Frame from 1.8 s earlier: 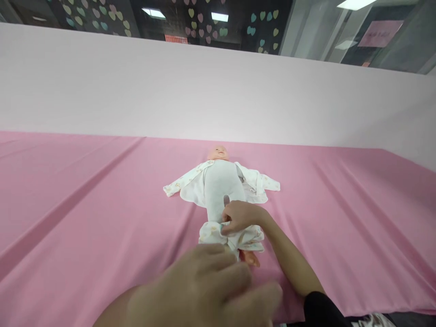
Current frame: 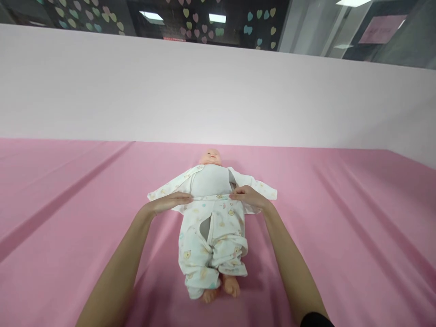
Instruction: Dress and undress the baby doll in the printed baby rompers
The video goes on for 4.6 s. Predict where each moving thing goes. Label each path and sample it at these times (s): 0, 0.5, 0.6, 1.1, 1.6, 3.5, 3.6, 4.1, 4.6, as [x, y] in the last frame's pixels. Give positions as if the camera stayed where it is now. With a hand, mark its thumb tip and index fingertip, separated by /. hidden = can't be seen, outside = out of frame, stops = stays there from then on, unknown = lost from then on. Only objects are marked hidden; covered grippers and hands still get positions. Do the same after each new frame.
white printed baby pants: [213, 238] [213, 237] [213, 237] [213, 236] [221, 233] [212, 241] [211, 243] [212, 248] [212, 248]
white printed baby top: [212, 184] [212, 184] [212, 184] [212, 184] [212, 184] [212, 184] [212, 184] [215, 189] [210, 196]
left hand: [191, 200]/[189, 205] [193, 206]/[186, 205] [194, 208]/[187, 205] [193, 184]/[196, 189] [193, 183]/[201, 186] [193, 183]/[187, 195] [194, 184]/[191, 193] [177, 183]/[176, 181] [220, 217]/[223, 207]
right hand: [230, 196]/[241, 199] [227, 199]/[239, 198] [226, 197]/[238, 198] [228, 185]/[229, 192] unknown

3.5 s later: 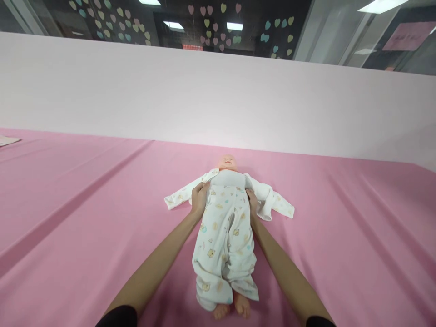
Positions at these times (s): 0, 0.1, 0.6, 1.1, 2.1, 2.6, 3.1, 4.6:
white printed baby pants: [225, 238] [224, 240] [225, 248] stops
white printed baby top: [228, 189] [228, 189] [229, 192] [226, 200] [228, 193] [227, 188] stops
left hand: [210, 182]/[204, 193] [210, 183]/[207, 191] [195, 181]/[194, 179] [236, 215]/[238, 207] [215, 170]/[215, 175] [227, 172]/[227, 174] stops
right hand: [245, 189]/[244, 195] [250, 188]/[250, 192] [257, 191]/[267, 189] [259, 196]/[255, 191] [247, 179]/[245, 178] [230, 172]/[231, 174] [232, 173]/[231, 176] [228, 174]/[228, 174]

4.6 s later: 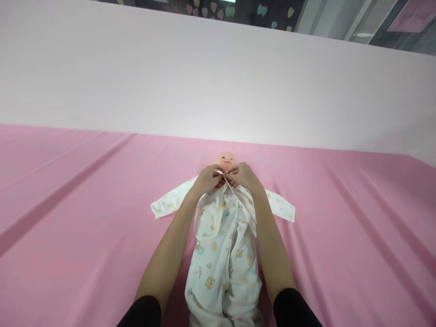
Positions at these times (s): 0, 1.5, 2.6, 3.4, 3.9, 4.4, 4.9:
left hand: [224, 175]/[226, 174] [224, 179]/[227, 173] [226, 178]/[227, 175] [226, 184]/[226, 176] [225, 183]/[229, 180] [228, 194]/[228, 192] [231, 202]/[235, 197]
right hand: [226, 177]/[226, 177] [225, 180]/[227, 180] [225, 176]/[225, 177] [230, 184]/[227, 180] unknown

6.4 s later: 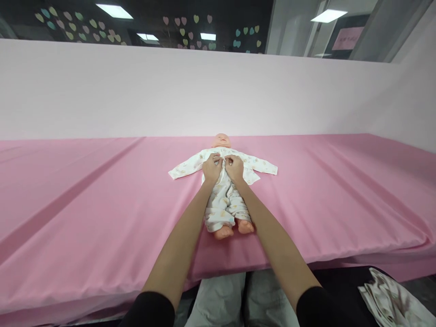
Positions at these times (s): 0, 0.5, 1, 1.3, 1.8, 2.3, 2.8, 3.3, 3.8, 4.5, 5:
left hand: [221, 159]/[221, 156] [222, 158]/[219, 155] [221, 166]/[223, 168] [222, 166]/[224, 166] [224, 161]/[223, 162] [221, 162]/[220, 160] [220, 168]/[221, 162] [221, 171]/[219, 164] [222, 173]/[215, 165] [221, 171]/[215, 166] [221, 170]/[220, 168]
right hand: [228, 160]/[224, 159] [226, 159]/[225, 160] [234, 166]/[235, 169] [227, 165]/[225, 166] [227, 164]/[225, 166] [224, 166]/[225, 170] [225, 171]/[226, 172] [222, 173]/[224, 176] stops

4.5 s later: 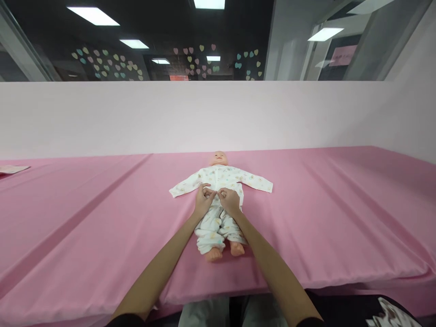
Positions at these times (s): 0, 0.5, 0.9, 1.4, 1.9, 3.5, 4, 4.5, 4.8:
left hand: [216, 192]/[211, 187] [216, 192]/[215, 190] [216, 192]/[214, 190] [216, 192]/[216, 190] [214, 205]/[213, 197] unknown

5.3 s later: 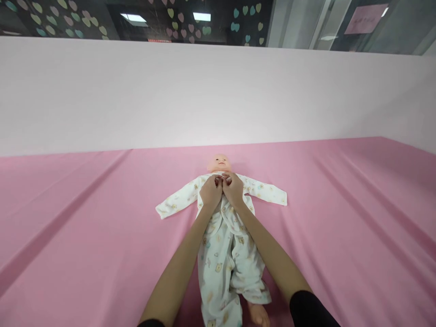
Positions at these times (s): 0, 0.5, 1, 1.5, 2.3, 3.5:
left hand: [219, 180]/[222, 179] [219, 180]/[221, 178] [219, 178]/[220, 178] [219, 179]/[220, 179] [221, 179]/[222, 179] [220, 189]/[220, 195]
right hand: [226, 181]/[222, 176] [227, 180]/[225, 177] [227, 180]/[226, 177] [227, 178]/[225, 177] [228, 177]/[227, 176] [225, 190]/[223, 178]

